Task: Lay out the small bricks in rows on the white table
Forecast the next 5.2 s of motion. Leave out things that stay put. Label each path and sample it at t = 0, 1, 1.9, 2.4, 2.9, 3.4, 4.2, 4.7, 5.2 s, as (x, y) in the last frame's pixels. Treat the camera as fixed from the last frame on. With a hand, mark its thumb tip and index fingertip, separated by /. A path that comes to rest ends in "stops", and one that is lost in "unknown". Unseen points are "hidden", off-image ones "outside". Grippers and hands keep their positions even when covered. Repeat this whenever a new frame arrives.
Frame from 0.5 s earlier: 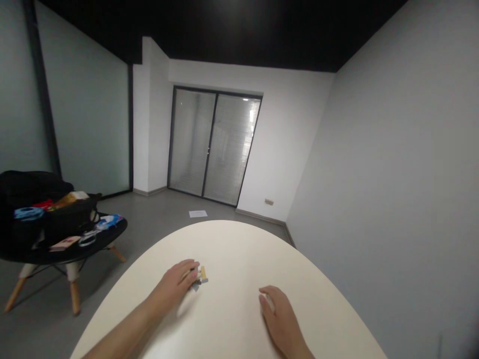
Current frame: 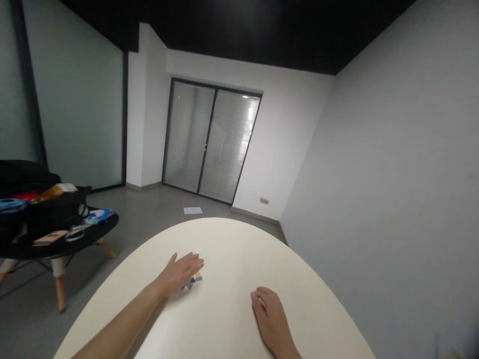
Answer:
pile of small bricks: (194, 280) (201, 293) (221, 325) (240, 355) stops
small white brick: hidden hidden hidden hidden hidden hidden (228, 344) (234, 317) (233, 315)
left hand: (199, 264)/(204, 262) (210, 298)/(212, 291) outside/(247, 350) (219, 309)/(224, 315) (213, 341)/(220, 350) (224, 343)/(222, 350) (219, 346)/(222, 348) (236, 327)/(232, 312) (239, 327)/(231, 310)
right hand: (254, 295)/(251, 296) (254, 294)/(251, 297) (254, 296)/(249, 298) (253, 299)/(249, 301) (256, 332)/(247, 324) (241, 346)/(232, 341) (244, 335)/(237, 341) (237, 336)/(233, 315) (237, 330)/(232, 324)

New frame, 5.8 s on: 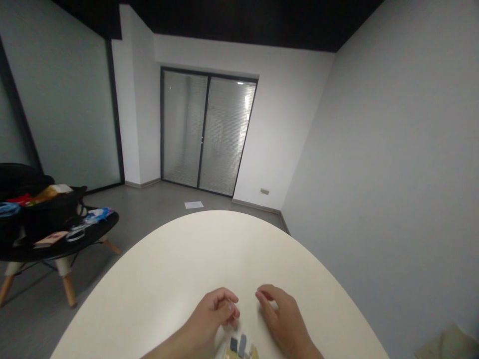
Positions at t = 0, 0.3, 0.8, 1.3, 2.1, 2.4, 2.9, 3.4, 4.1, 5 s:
small white brick: (258, 298) (281, 284) (278, 287) (277, 283) stops
small white brick: hidden hidden hidden hidden hidden (241, 323) (236, 304) (233, 311) (242, 300) (284, 286)
left hand: (239, 303)/(236, 303) (241, 310)/(236, 315) (232, 347)/(243, 357) (235, 332)/(245, 338) (224, 347)/(243, 343) (232, 332)/(243, 340) (235, 302)/(232, 314) (234, 298)/(229, 317) (231, 299)/(233, 311) (235, 306)/(234, 320)
right hand: (260, 294)/(258, 298) (282, 280)/(279, 282) (281, 286)/(276, 287) (280, 283)/(275, 281) (281, 282)/(276, 279) (279, 283)/(275, 277) (245, 315)/(240, 304) (239, 318)/(233, 315) (249, 305)/(242, 301) (288, 283)/(287, 286)

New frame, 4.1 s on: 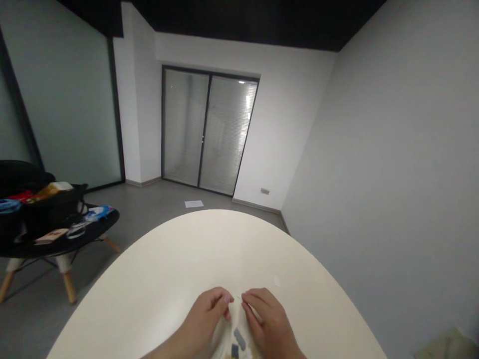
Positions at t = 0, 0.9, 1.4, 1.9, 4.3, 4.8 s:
small white brick: (240, 299) (283, 286) (282, 281) hidden hidden (282, 282)
small white brick: hidden hidden hidden hidden (230, 322) (231, 309)
left hand: (230, 298)/(232, 310) (234, 305)/(232, 319) (241, 336)/(249, 335) (235, 347)/(246, 351) (227, 333)/(235, 325) unknown
right hand: (248, 304)/(240, 299) (287, 283)/(286, 286) (287, 283)/(281, 280) (281, 286)/(274, 282) (269, 287)/(264, 281) (235, 320)/(229, 319)

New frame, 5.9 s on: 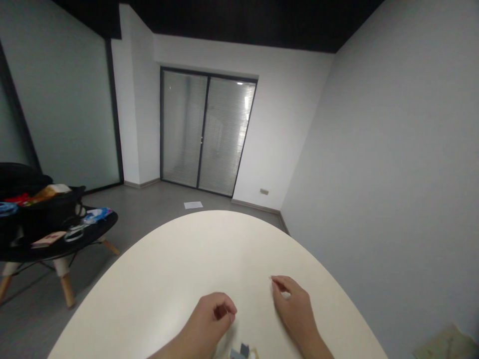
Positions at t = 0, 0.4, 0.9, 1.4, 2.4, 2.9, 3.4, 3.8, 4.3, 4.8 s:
small white brick: (272, 280) (291, 286) (287, 286) (286, 285) hidden hidden hidden (286, 283) stops
long tan brick: hidden hidden hidden hidden (256, 357) (256, 357) (256, 357) (256, 357) (259, 349) (266, 340)
left hand: (229, 319)/(234, 320) (227, 322)/(235, 326) (228, 324)/(237, 327) (228, 325)/(238, 329) (226, 325)/(236, 327) (222, 331)/(237, 331) outside/(237, 358) outside outside/(238, 356) (231, 349)/(239, 345)
right hand: (276, 284)/(271, 281) (296, 286)/(292, 288) (291, 286)/(289, 289) (290, 286)/(286, 287) (281, 284)/(278, 291) (281, 284)/(277, 288) (275, 285)/(271, 280) outside/(252, 337) outside/(265, 347) (272, 355)/(267, 341)

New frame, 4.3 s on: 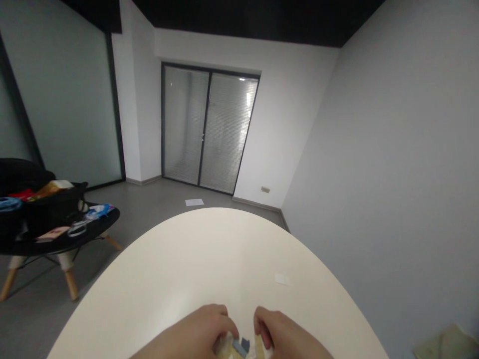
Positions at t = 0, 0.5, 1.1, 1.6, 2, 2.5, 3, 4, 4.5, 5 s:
long tan brick: (259, 345) (266, 336) (244, 334) (239, 322) (241, 323) (247, 312) (287, 300) (277, 296) stops
left hand: outside/(238, 351) (231, 344)/(239, 340) (239, 340)/(237, 339) (246, 328)/(238, 316) (241, 327)/(233, 326) (237, 328)/(234, 325) (230, 318)/(231, 319) outside outside outside
right hand: outside/(265, 343) (272, 351)/(266, 337) (244, 357)/(247, 356) (245, 335)/(244, 334) (245, 316)/(244, 313) (250, 306)/(250, 303) (289, 292)/(287, 292) (279, 285)/(278, 291) (279, 278)/(279, 288) (279, 276)/(278, 286)

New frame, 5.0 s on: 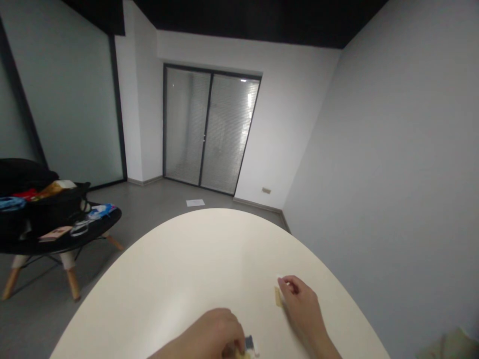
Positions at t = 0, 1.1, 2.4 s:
tan brick: (239, 350) (255, 323) (282, 319)
left hand: outside (232, 325)/(240, 320) (240, 353)/outside
right hand: (280, 278)/(280, 288) (265, 334)/(260, 333) (291, 321)/(287, 325)

